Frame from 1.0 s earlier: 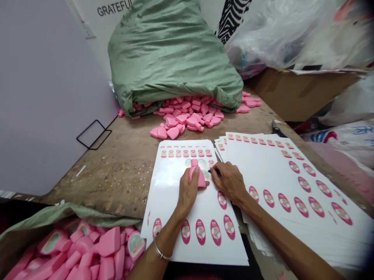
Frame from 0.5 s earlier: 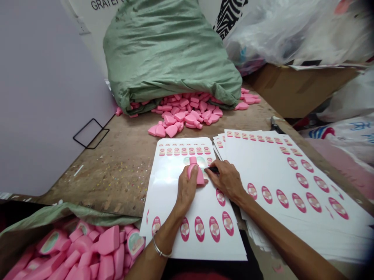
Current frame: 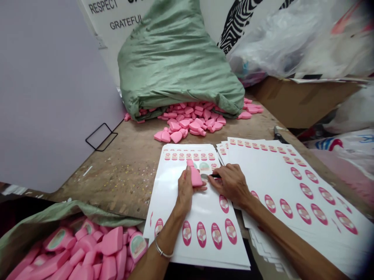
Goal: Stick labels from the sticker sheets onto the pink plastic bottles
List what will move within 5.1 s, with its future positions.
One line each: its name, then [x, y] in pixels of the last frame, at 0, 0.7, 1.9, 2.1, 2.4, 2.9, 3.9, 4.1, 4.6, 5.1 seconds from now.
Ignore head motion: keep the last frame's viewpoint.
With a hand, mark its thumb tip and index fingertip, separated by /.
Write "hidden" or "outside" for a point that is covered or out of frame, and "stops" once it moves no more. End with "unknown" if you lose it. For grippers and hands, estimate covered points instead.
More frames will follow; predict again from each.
pink plastic bottle: hidden hidden [196, 127] [194, 128] [190, 179] [182, 186] [182, 184] [182, 184] [180, 193] hidden
small black blade tool: [215, 176] [221, 177] [206, 129] [203, 129] [204, 168] [201, 176] [201, 181] [201, 181] [193, 168] [203, 130]
round green label: hidden hidden [192, 181] [192, 181] [192, 181] [192, 181] [183, 185] [183, 184] [181, 195] hidden
left hand: [189, 166]/[197, 171] [185, 167]/[205, 174] unknown
right hand: [211, 175]/[215, 177] [209, 176]/[211, 171] [200, 133]/[206, 130] [200, 132]/[202, 132] [197, 170]/[198, 173] [201, 176]/[202, 177] [189, 181]/[189, 177] [188, 181]/[188, 178] [181, 176]/[187, 159] [201, 135]/[203, 133]

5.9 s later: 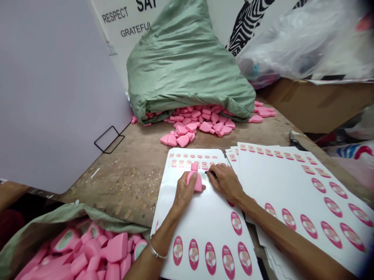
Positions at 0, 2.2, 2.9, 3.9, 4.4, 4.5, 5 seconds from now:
pink plastic bottle: [206, 128] [216, 132] [210, 182] [206, 181] [212, 185] [211, 184] [190, 205]
small black blade tool: [210, 173] [227, 132] [222, 173] [235, 177] [229, 179] [226, 175] [218, 141]
round green label: [213, 177] [213, 177] [213, 177] [214, 180] [209, 184] [209, 183] [187, 207]
left hand: [199, 172]/[198, 174] [144, 199]/[144, 184] [217, 176]/[213, 179] [195, 167]/[208, 174] [204, 172]/[216, 176] [217, 184]/[216, 177] [198, 218]/[193, 200]
right hand: [210, 173]/[211, 176] [223, 136]/[225, 135] [222, 172]/[223, 173] [222, 173]/[224, 176] [215, 177]/[213, 176] [215, 177]/[217, 170] [210, 144]/[215, 141]

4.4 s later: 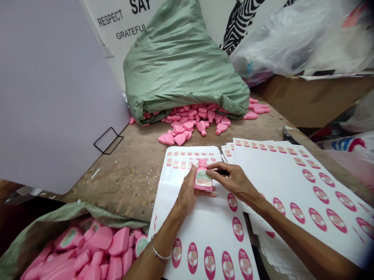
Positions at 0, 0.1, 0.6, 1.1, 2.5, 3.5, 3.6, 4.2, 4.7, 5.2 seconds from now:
pink plastic bottle: [203, 177] [202, 176] [182, 198] hidden hidden hidden hidden hidden hidden hidden
pink plastic bottle: hidden hidden hidden [189, 140] [194, 176] [197, 172] [198, 173] [200, 172] [189, 183] hidden
small black blade tool: [221, 172] [219, 168] [213, 138] [200, 142] [269, 150] [223, 166] [230, 164] [222, 172] [208, 163] [176, 142]
white sticker sheet: [199, 208] [199, 208] [199, 208] [199, 208] [284, 192] [281, 191] stops
round green label: [203, 178] [203, 177] [183, 200] hidden hidden hidden hidden hidden hidden hidden
round green label: hidden hidden hidden hidden [206, 172] [208, 167] [211, 163] [200, 174] [189, 184] hidden
left hand: [198, 166]/[209, 170] [209, 177]/[209, 171] [193, 209]/[188, 193] [144, 206]/[142, 189] [197, 168]/[199, 173] [197, 165]/[201, 169] [194, 164]/[201, 169] [190, 162]/[206, 169] [196, 188]/[197, 178] [123, 220]/[123, 211]
right hand: [208, 171]/[207, 170] [209, 170]/[211, 165] [205, 141]/[210, 138] [197, 146]/[198, 146] [257, 149]/[261, 151] [213, 164]/[219, 166] [216, 162]/[220, 164] [208, 169]/[206, 168] [197, 166]/[198, 159] [167, 148]/[176, 146]

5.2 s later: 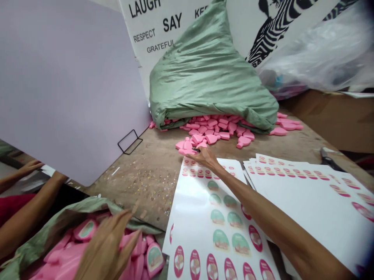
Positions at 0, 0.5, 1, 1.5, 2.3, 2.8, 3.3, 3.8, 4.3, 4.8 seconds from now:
pink plastic bottle: [186, 152] [210, 189] [208, 189] [208, 189] [209, 191] [211, 193] [212, 192] [215, 195] [193, 202] [153, 197]
small black blade tool: [196, 150] [230, 182] [224, 183] [224, 183] [230, 189] [228, 187] [232, 188] [236, 190] [227, 164] [209, 148]
round green label: [213, 186] [213, 186] [213, 186] [213, 186] [209, 191] [210, 191] [211, 192] [213, 194] [192, 202] [172, 197]
left hand: [146, 224]/[144, 213] [214, 186]/[209, 185] [214, 185]/[207, 184] [214, 185]/[208, 184] [198, 180]/[211, 186] [207, 184]/[212, 185] [225, 203]/[213, 184] [224, 202]/[217, 188] [193, 197]/[197, 197] [174, 177]/[170, 172]
right hand: [187, 155]/[196, 154] [229, 180]/[229, 181] [224, 183]/[224, 185] [220, 183]/[223, 183] [216, 186]/[223, 189] [217, 185]/[224, 188] [220, 186]/[227, 188] [225, 188]/[234, 189] [215, 167]/[221, 162] [200, 155]/[205, 150]

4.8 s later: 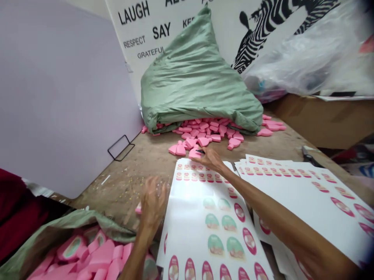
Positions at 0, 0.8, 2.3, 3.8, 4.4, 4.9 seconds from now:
pink plastic bottle: [195, 154] [217, 205] [210, 198] [152, 194] [163, 186] [163, 186]
pink plastic bottle: hidden [184, 152] [184, 152] [180, 150] [188, 191] [201, 201]
small black blade tool: [201, 152] [239, 201] [244, 196] [185, 149] [217, 184] [218, 196]
round green label: [159, 198] [128, 184] stops
round green label: [224, 205] [224, 205] [221, 195] hidden hidden hidden
left hand: [167, 184]/[163, 178] [221, 198]/[219, 199] [201, 187]/[217, 195] [154, 194]/[152, 190] [191, 184]/[191, 185] [204, 194]/[203, 195]
right hand: [193, 159]/[198, 154] [235, 200]/[236, 202] [232, 192]/[230, 194] [178, 151]/[187, 151] [208, 186]/[208, 186] [216, 195]/[217, 197]

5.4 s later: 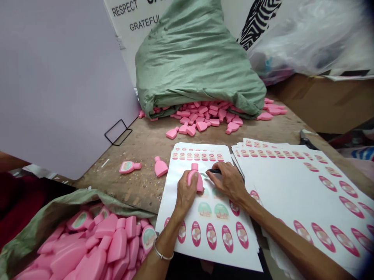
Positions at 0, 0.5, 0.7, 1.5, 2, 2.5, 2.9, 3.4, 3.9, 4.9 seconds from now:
pink plastic bottle: [195, 179] [192, 177] [191, 178] [195, 177] [185, 182] [152, 172] [153, 177] [150, 180] stops
pink plastic bottle: hidden hidden hidden hidden hidden [186, 125] [187, 126] [190, 135] [173, 203] [198, 200]
small black blade tool: [214, 171] [217, 173] [219, 172] [212, 175] [202, 162] [194, 140] [189, 128] [199, 141] [204, 264] [261, 208]
white sticker sheet: [206, 202] [206, 202] [206, 202] [206, 202] [206, 202] [206, 202] [187, 190] [184, 202] [185, 222] [204, 204]
round green label: [205, 178] [202, 176] [201, 174] [196, 178] [187, 184] hidden hidden hidden hidden hidden
left hand: [198, 173]/[197, 175] [187, 168]/[193, 175] [180, 169]/[191, 170] [191, 172]/[197, 172] [189, 183]/[189, 175] [154, 171]/[153, 167] [158, 182]/[150, 173] [159, 187]/[153, 180] [170, 186]/[172, 187] [200, 190]/[199, 191]
right hand: [208, 173]/[212, 173] [207, 171]/[214, 174] [206, 169]/[212, 174] [199, 173]/[201, 174] [191, 165]/[193, 158] unknown

